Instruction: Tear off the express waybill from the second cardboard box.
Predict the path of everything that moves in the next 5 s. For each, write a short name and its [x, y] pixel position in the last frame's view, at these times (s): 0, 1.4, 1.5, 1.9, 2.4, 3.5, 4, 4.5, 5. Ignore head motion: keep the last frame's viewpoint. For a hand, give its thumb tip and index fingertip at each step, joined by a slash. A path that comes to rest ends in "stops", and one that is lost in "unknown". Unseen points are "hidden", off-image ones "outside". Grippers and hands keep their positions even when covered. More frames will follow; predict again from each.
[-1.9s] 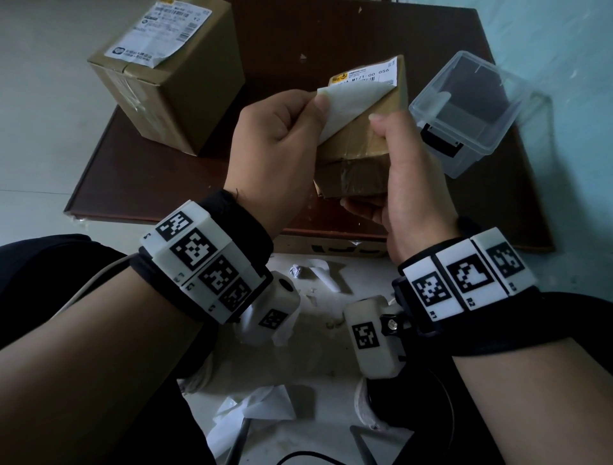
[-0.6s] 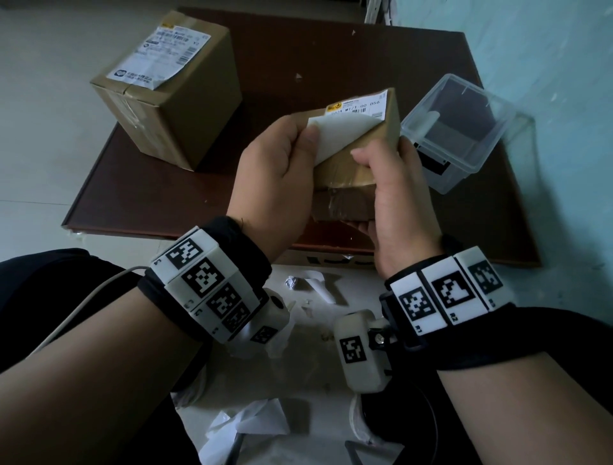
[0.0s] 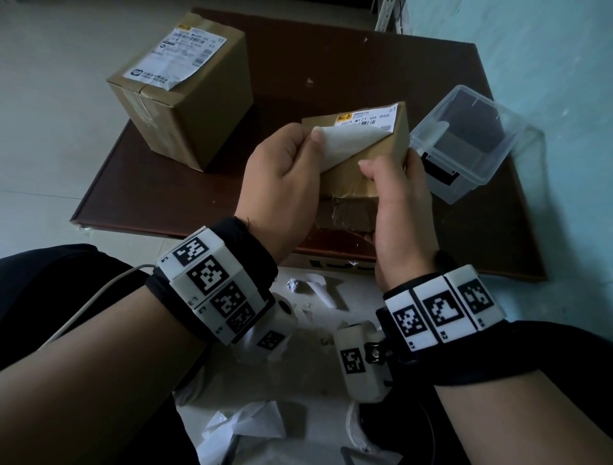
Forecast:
small brown cardboard box: [356, 171] [359, 166] [359, 167] [360, 167] [359, 168] [368, 142] [371, 143] [369, 145] [369, 151]
white express waybill: [352, 133] [359, 128] [359, 128] [360, 129] [358, 132] [345, 121] [351, 119] [352, 120] [354, 124]
left hand: [314, 130]/[312, 166] [318, 127]/[319, 167] [319, 127]/[324, 167] [319, 130]/[326, 168] [316, 129]/[316, 168] [354, 143]/[328, 159] [341, 136]/[330, 164] [343, 131]/[339, 168] [342, 140]/[319, 182]
right hand: [366, 163]/[376, 135] [377, 157]/[390, 123] [377, 157]/[388, 124] [376, 157]/[387, 125] [377, 158]/[383, 130] [345, 166]/[400, 115] [356, 164]/[390, 126] [360, 164]/[381, 130] [360, 168]/[380, 133]

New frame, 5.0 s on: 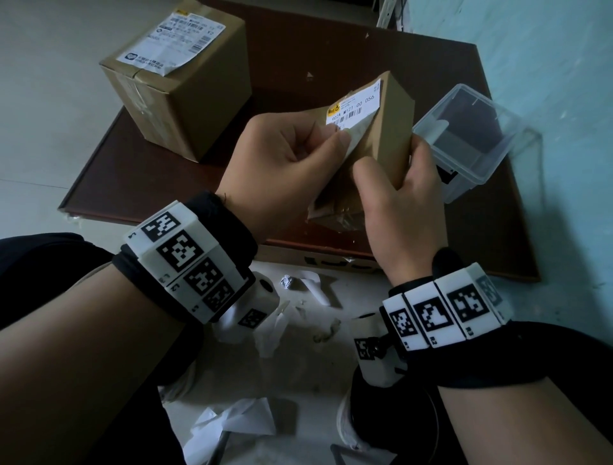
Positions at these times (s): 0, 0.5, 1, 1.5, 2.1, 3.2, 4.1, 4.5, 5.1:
left hand: [342, 132]/[318, 175] [341, 128]/[309, 173] [337, 127]/[305, 171] [326, 127]/[296, 166] [322, 125]/[296, 165] [329, 126]/[303, 164] stops
right hand: [359, 162]/[380, 127] [358, 162]/[377, 124] [358, 165]/[370, 132] [359, 159]/[392, 111] [360, 157]/[399, 111] [358, 160]/[397, 125] [357, 161]/[395, 128] [357, 160]/[395, 127] [360, 160]/[393, 132]

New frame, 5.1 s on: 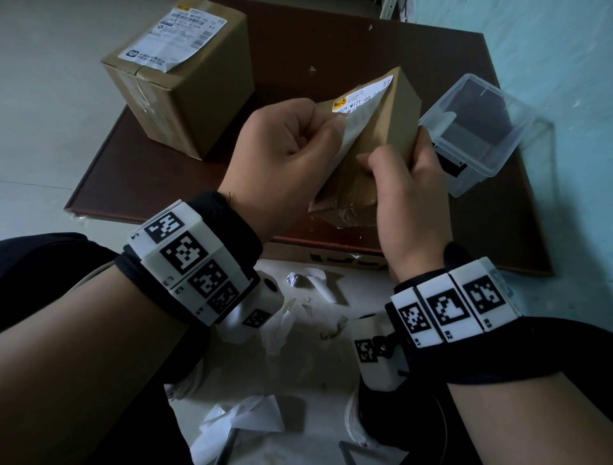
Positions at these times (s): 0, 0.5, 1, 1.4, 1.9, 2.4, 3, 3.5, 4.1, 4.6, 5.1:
right hand: [367, 153]/[400, 124] [368, 153]/[392, 127] [372, 151]/[386, 122] [371, 151]/[381, 123] [373, 152]/[378, 122] [374, 151]/[376, 124] [373, 150]/[376, 122] [372, 150]/[375, 129] [372, 148]/[375, 125] [374, 151]/[377, 129] [374, 152]/[374, 133]

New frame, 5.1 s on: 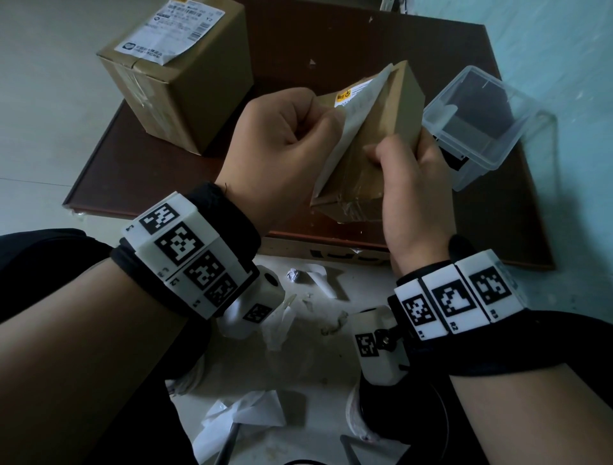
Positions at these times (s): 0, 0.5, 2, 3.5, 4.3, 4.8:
small brown cardboard box: [373, 134] [373, 134] [369, 137] [374, 133] [376, 127] [372, 121]
white express waybill: [354, 111] [354, 112] [351, 112] [353, 108] [342, 91] [332, 94]
left hand: [333, 109]/[313, 150] [334, 108]/[312, 148] [328, 109]/[307, 147] [334, 101]/[316, 152] [365, 94]/[344, 117] [347, 106]/[331, 123]
right hand: [374, 145]/[375, 125] [373, 143]/[376, 122] [373, 138]/[375, 120] [379, 141]/[384, 119] [354, 145]/[389, 105] [351, 151]/[389, 105]

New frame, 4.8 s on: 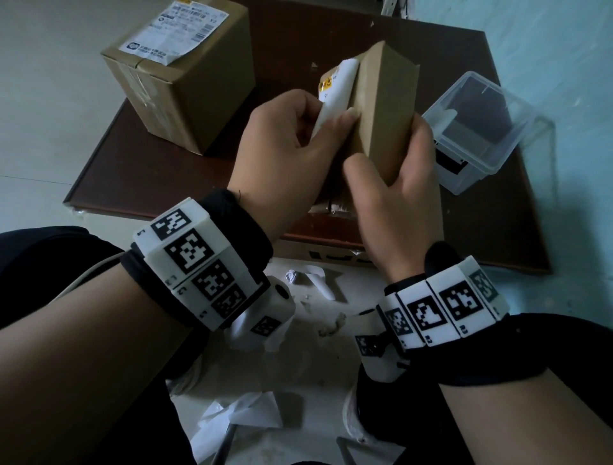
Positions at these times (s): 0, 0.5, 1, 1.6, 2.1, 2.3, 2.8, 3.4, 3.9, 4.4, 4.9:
small brown cardboard box: [374, 125] [364, 138] [360, 148] [360, 148] stops
white express waybill: [335, 97] [347, 98] [343, 109] [342, 111] [338, 114] [338, 114] [338, 115] [337, 115] [335, 115] [338, 126] [334, 129]
left hand: [349, 109]/[333, 126] [347, 109]/[339, 113] [344, 119]/[340, 125] [341, 117]/[334, 127] [335, 121]/[324, 131] [336, 119]/[326, 131] [336, 114]/[340, 122] [332, 114]/[334, 127] [329, 113]/[329, 133] [332, 109]/[333, 125] [330, 119]/[331, 116]
right hand: [353, 154]/[390, 108] [376, 115]/[389, 111] [377, 116]/[385, 116] [382, 113]/[383, 114] [388, 116]/[379, 122] [389, 117]/[382, 121] [390, 116]/[382, 123] [392, 116]/[379, 125] [390, 116]/[375, 130] [392, 114]/[376, 128] [386, 118]/[376, 127]

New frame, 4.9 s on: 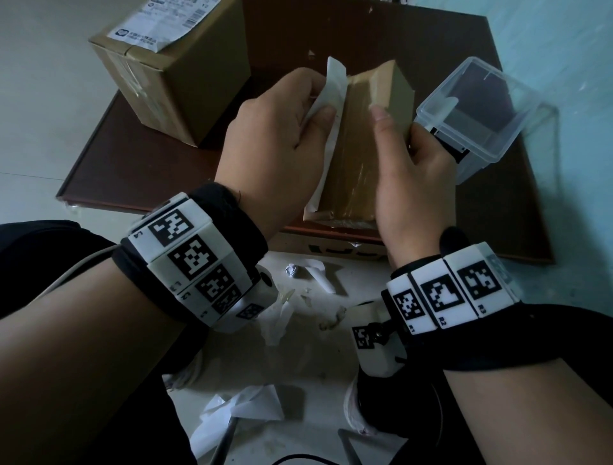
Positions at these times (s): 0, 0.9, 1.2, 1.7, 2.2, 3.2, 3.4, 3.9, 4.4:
white express waybill: [331, 115] [328, 121] [327, 123] [327, 124] [327, 127] [325, 130] stops
left hand: [327, 104]/[328, 102] [318, 100]/[323, 88] [319, 102]/[323, 90] [319, 102]/[323, 91] [322, 102]/[326, 90] [319, 103]/[326, 98] stops
right hand: [385, 102]/[375, 113] [374, 111]/[362, 130] [374, 115]/[361, 129] [371, 116]/[360, 127] [371, 117]/[359, 131] [369, 119]/[363, 150] [369, 120]/[363, 151] [371, 119]/[359, 143] [369, 120]/[364, 153]

